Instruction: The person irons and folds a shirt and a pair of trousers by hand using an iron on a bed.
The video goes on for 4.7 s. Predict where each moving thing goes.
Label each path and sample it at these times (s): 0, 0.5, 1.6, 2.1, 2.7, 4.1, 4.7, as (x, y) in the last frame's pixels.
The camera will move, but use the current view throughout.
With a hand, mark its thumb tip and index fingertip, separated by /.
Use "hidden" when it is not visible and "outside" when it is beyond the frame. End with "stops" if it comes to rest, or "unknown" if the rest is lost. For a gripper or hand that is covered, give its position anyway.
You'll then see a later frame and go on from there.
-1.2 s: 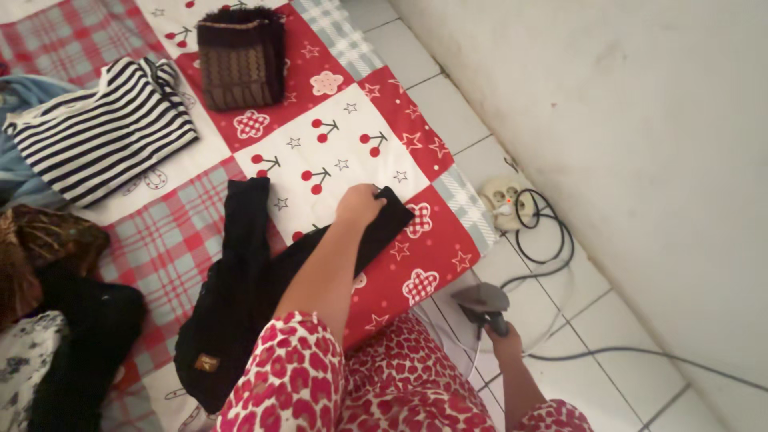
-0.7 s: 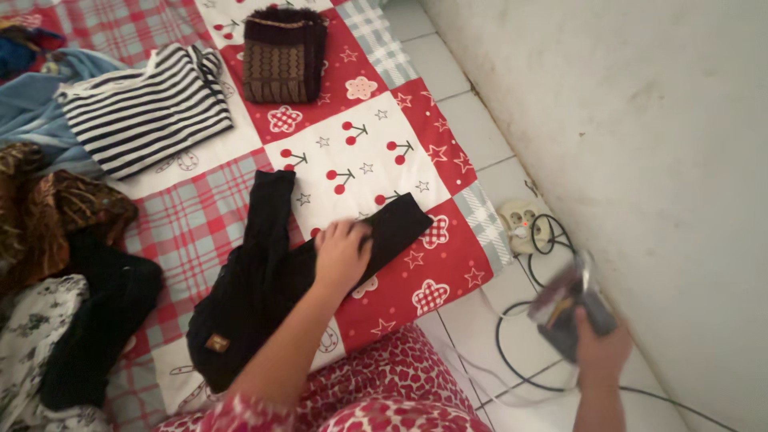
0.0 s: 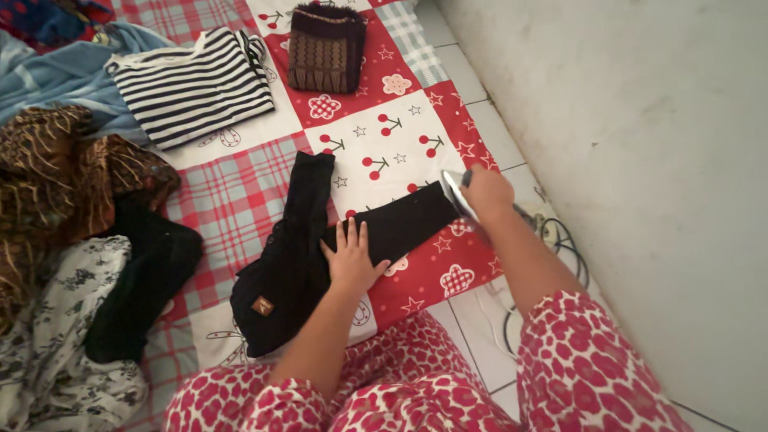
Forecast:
clothes iron: (470, 202) (419, 223) (458, 209) (482, 213) (410, 229) (360, 304) (382, 284)
left hand: (388, 265)/(361, 221) (395, 270)/(361, 213) (398, 270)/(363, 215) (383, 268)/(354, 217) (380, 278)/(335, 226) (264, 350)/(254, 352) (270, 348)/(247, 338)
right hand: (459, 186)/(474, 175) (408, 216)/(417, 199) (446, 198)/(457, 184) (467, 201)/(475, 193) (399, 225)/(405, 209) (333, 323)/(349, 303) (362, 299)/(374, 280)

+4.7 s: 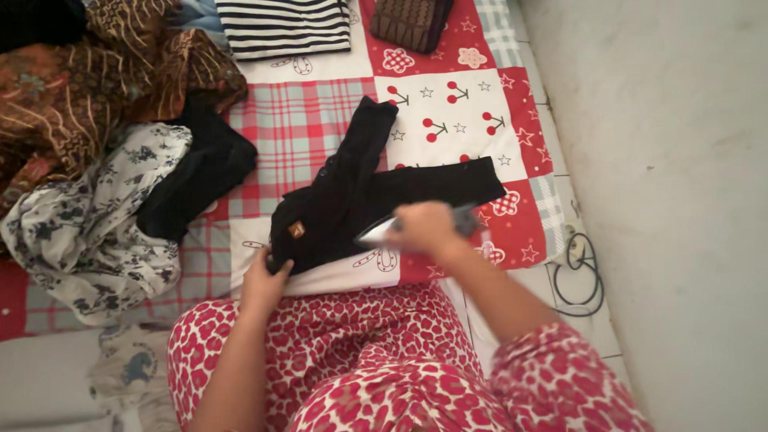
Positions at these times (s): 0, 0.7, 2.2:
clothes iron: (414, 229) (431, 193) (454, 192)
small black trousers with brown patch: (348, 204) (359, 210) (356, 224)
left hand: (293, 264)/(273, 251) (299, 210)/(292, 205) (337, 179)/(330, 181)
right hand: (392, 237)/(407, 224) (407, 187)/(429, 179) (431, 183)/(452, 179)

